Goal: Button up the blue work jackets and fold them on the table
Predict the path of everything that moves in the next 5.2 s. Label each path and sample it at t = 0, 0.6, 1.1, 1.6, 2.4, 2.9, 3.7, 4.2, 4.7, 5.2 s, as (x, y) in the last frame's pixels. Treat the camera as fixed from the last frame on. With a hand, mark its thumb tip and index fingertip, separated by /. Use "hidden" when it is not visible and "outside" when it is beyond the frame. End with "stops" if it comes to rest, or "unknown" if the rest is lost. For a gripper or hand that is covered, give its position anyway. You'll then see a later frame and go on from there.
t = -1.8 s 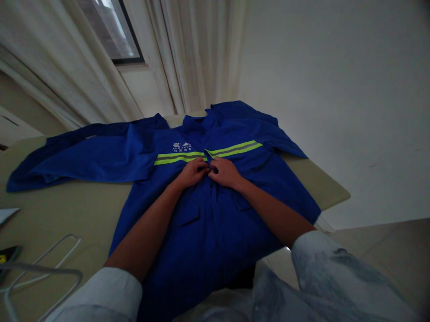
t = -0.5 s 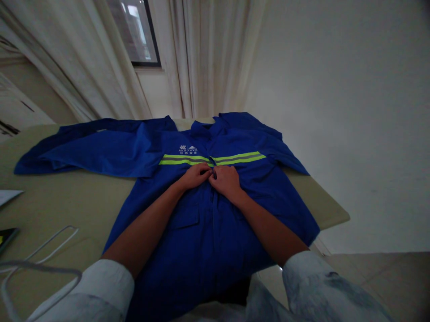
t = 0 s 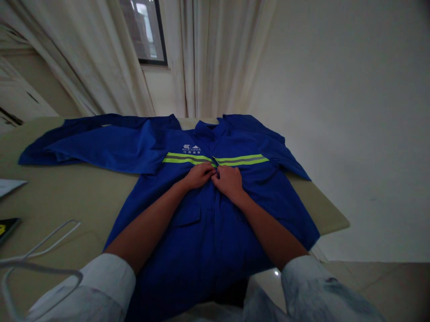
left hand: (214, 172)/(213, 177) (215, 169)/(212, 175) (215, 172)/(215, 176) (214, 170)/(213, 174) (214, 175)/(214, 175) (217, 175)/(216, 174) (217, 175)/(213, 174) (218, 172)/(212, 174) (214, 168)/(210, 170) (208, 185)/(213, 181)
right hand: (215, 173)/(217, 174) (216, 173)/(217, 176) (216, 172)/(219, 178) (215, 172)/(218, 177) (219, 171)/(219, 177) (217, 171)/(220, 178) (217, 169)/(219, 175) (221, 168)/(221, 174) (220, 162)/(221, 168) (220, 153)/(220, 157)

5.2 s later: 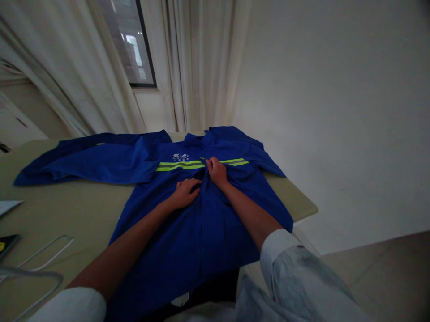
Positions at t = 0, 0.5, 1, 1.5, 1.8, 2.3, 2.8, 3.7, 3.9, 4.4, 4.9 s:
left hand: (199, 189)/(203, 186) (197, 195)/(196, 195) (196, 196)/(197, 196) (198, 195)/(197, 195) (197, 195)/(197, 195) (198, 195)/(198, 196) (196, 194)/(197, 194) (196, 195)/(198, 199) (195, 195)/(198, 198) (194, 193)/(199, 189) (194, 195)/(203, 194)
right hand: (207, 160)/(207, 164) (194, 190)/(192, 184) (195, 200)/(204, 193) (202, 197)/(200, 192) (201, 196)/(202, 194) (202, 193)/(202, 192) (202, 195)/(201, 194) (203, 195)/(201, 196) (202, 196)/(201, 196) (209, 191)/(202, 188) (210, 222)/(212, 219)

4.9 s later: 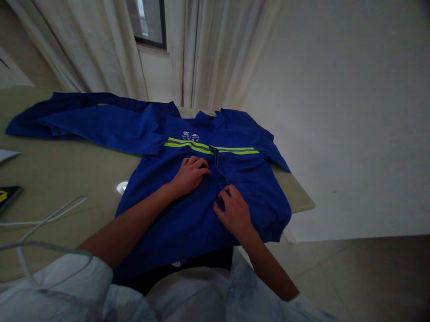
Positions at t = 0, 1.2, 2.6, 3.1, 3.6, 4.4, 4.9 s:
left hand: (203, 175)/(211, 175) (215, 208)/(211, 206) (213, 208)/(216, 208) (215, 186)/(217, 190) (208, 185)/(210, 171) (207, 179)/(211, 171) (211, 161)/(211, 161)
right hand: (216, 202)/(218, 200) (222, 203)/(217, 202) (223, 203)/(220, 204) (267, 203)/(266, 202) (232, 203)/(231, 185) (214, 152)/(211, 143) (219, 150)/(217, 150)

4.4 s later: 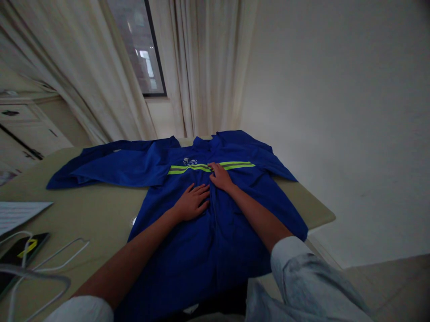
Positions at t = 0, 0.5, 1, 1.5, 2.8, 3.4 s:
left hand: (209, 202)/(212, 193) (211, 183)/(211, 183) (210, 187)/(213, 180) (203, 160)/(203, 162) (214, 147)/(212, 148) (207, 159)/(209, 160)
right hand: (213, 174)/(209, 165) (218, 171)/(216, 171) (210, 179)/(206, 175) (208, 179)/(205, 174) (204, 181)/(205, 178) (212, 179)/(208, 173)

